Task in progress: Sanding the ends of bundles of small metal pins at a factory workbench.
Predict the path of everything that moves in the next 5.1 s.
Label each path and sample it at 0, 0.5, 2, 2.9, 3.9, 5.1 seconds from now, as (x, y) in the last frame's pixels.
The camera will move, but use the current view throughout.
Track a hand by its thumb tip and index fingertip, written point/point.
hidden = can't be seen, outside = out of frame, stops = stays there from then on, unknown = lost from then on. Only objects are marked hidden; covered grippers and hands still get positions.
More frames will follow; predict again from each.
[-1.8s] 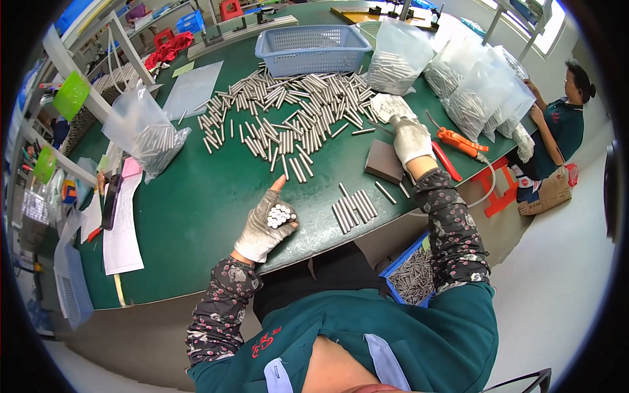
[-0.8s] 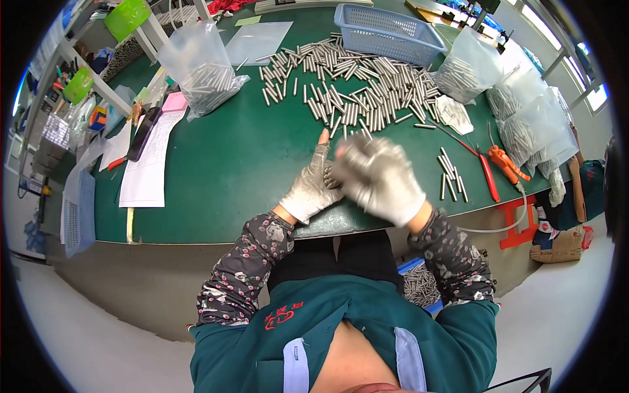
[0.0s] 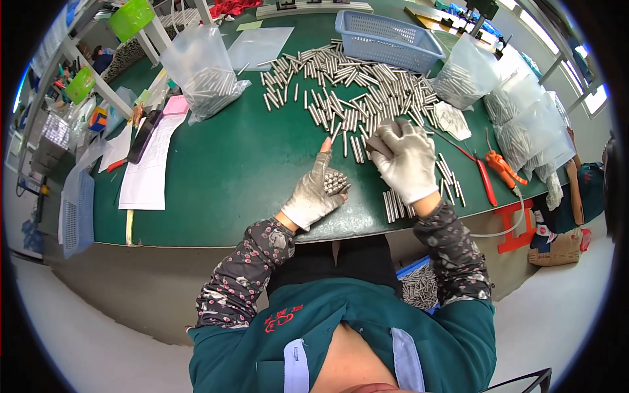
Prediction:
bundle of small metal pins: (335, 184) (336, 186) (322, 190) (316, 188) (314, 180) (312, 180)
brown sanding sponge block: (383, 143) (370, 147) (364, 168) (364, 168) (339, 152) (361, 130)
left hand: (343, 199)/(321, 140) (342, 199)/(319, 136) (330, 197)/(321, 160) (333, 200)/(327, 175) (327, 195)/(323, 169) (326, 194)/(322, 169)
right hand: (365, 163)/(365, 147) (352, 163)/(353, 151) (322, 195)/(320, 175) (329, 168)/(308, 173) (339, 179)/(339, 152) (341, 157)/(338, 136)

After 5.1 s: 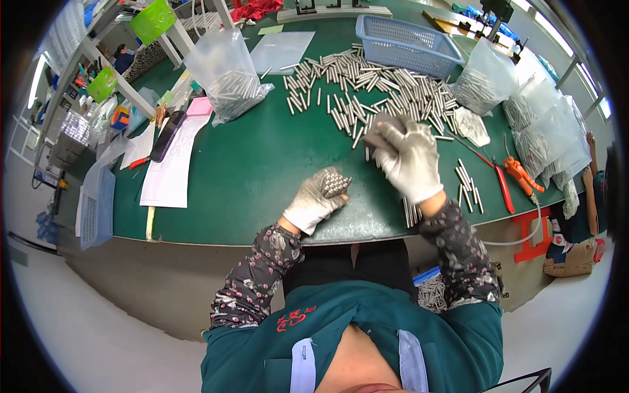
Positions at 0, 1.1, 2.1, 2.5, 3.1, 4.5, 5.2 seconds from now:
brown sanding sponge block: (384, 136) (377, 165) (368, 165) (378, 148) (344, 182) (326, 188) (330, 161)
right hand: (364, 162)/(362, 140) (343, 192)/(340, 172) (368, 188)/(371, 151) (372, 166)/(367, 151) (359, 175)/(356, 170) (341, 187)/(331, 167) (346, 179)/(341, 161)

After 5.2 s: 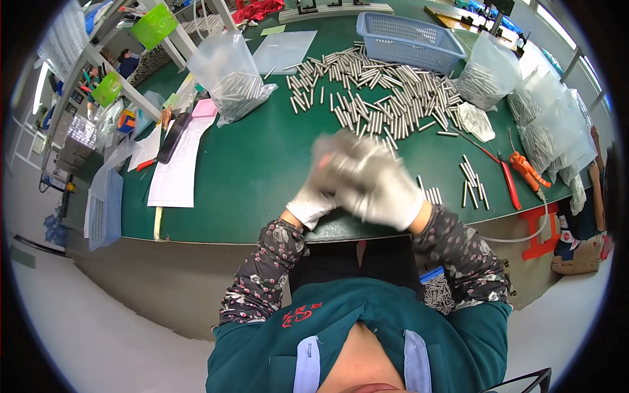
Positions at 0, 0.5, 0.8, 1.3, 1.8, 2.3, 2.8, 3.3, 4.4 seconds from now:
bundle of small metal pins: hidden (336, 179) (335, 181) (332, 183) (330, 187) (330, 181) (329, 180) (328, 178) (323, 186)
brown sanding sponge block: (332, 157) (352, 150) (343, 167) (371, 157) (356, 182) (355, 180) (357, 182) (365, 183) (369, 167)
left hand: (350, 203)/(351, 170) (346, 201)/(344, 169) (348, 199)/(345, 169) (345, 202)/(343, 172) (346, 205)/(342, 178) (349, 206)/(343, 171) (347, 204)/(342, 170) (347, 197)/(340, 168) (338, 202)/(334, 179)
right hand: (349, 176)/(344, 157) (357, 169)/(349, 156) (356, 171)/(346, 156) (395, 139)/(361, 144) (350, 191)/(345, 174) (340, 190)/(342, 179) (349, 187)/(348, 175) (364, 203)/(365, 159) (371, 179)/(378, 144)

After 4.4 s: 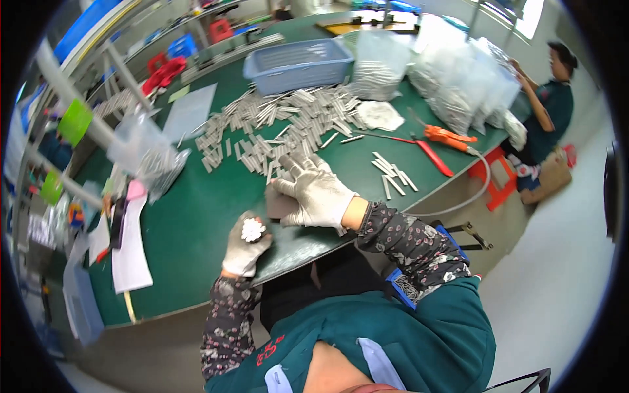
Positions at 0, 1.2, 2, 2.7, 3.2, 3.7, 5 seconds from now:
bundle of small metal pins: (253, 230) (268, 244) (325, 295) (312, 283) (318, 292) (309, 296) (307, 296)
orange air blow gun: (448, 139) (457, 235) (376, 279) (383, 268) (389, 286) (388, 284) (391, 281)
left hand: (271, 240)/(261, 220) (299, 259)/(288, 227) (342, 328)/(346, 298) (333, 303)/(336, 263) (327, 302)/(329, 285) (316, 303)/(315, 292) (315, 302)/(313, 295)
right hand: (289, 210)/(286, 176) (446, 239)/(443, 228) (388, 292)/(377, 269) (382, 288)/(378, 273) (396, 303)/(381, 294) (392, 294)/(402, 286) (392, 295)/(408, 285)

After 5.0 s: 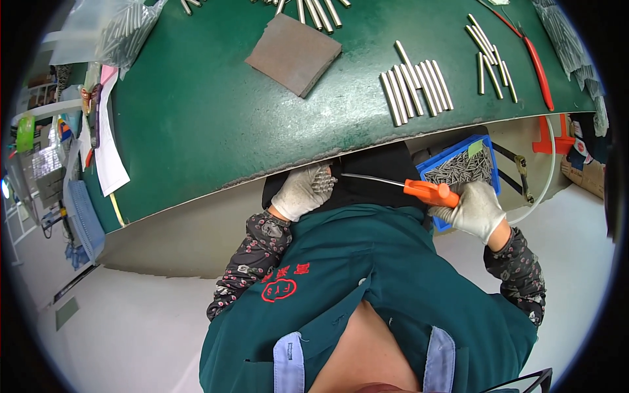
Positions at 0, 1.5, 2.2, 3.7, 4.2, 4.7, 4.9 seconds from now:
bundle of small metal pins: (323, 182) (324, 182) (323, 181) (323, 181) (313, 183) (319, 179) (329, 201)
orange air blow gun: (431, 194) (424, 192) (431, 193) (427, 198) (522, 147) (544, 48) (531, 36)
left hand: (332, 193)/(331, 182) (328, 195)/(332, 177) (327, 197)/(333, 179) (326, 195)/(332, 176) (322, 194)/(324, 173) (326, 193)/(326, 170) (338, 211)/(337, 190)
right hand: (430, 218)/(450, 210) (423, 213)/(447, 203) (427, 221)/(446, 212) (426, 219)/(445, 210) (510, 175)/(507, 153) (540, 53)/(543, 56) (538, 51)/(546, 47)

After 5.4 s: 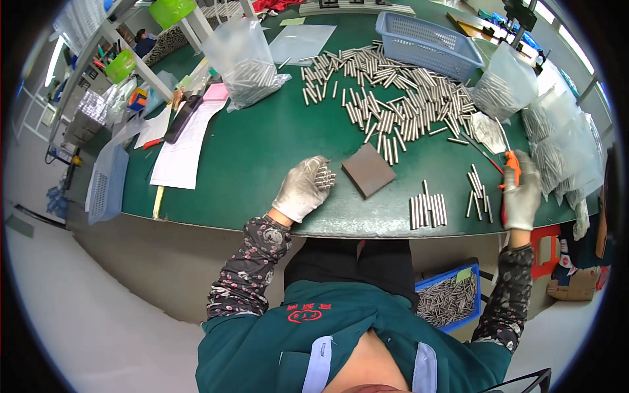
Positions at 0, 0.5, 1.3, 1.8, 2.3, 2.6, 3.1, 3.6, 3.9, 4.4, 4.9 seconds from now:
bundle of small metal pins: (324, 178) (318, 176) (322, 180) (330, 175) (328, 176) (328, 175) (339, 181) (331, 179) stops
brown sanding sponge block: (369, 171) (362, 167) (362, 167) (353, 164) (356, 163) (379, 157) (380, 162) (380, 162) (380, 162) hidden hidden
left hand: (327, 184)/(325, 161) (328, 189)/(322, 161) (329, 188)/(326, 167) (336, 184)/(331, 162) (330, 184)/(327, 160) (331, 184)/(326, 160) (348, 199)/(346, 168) (348, 201)/(344, 160) (348, 202)/(345, 158) (347, 197)/(327, 136) (348, 197)/(338, 155)
right hand: (508, 170)/(518, 154) (350, 200)/(357, 163) (350, 192)/(369, 147) (348, 185)/(353, 150) (354, 182)/(357, 155) (366, 180)/(376, 147) (346, 187)/(347, 175) (341, 187)/(341, 175) (345, 185)/(344, 174) (333, 175)/(326, 171) (337, 168)/(338, 163)

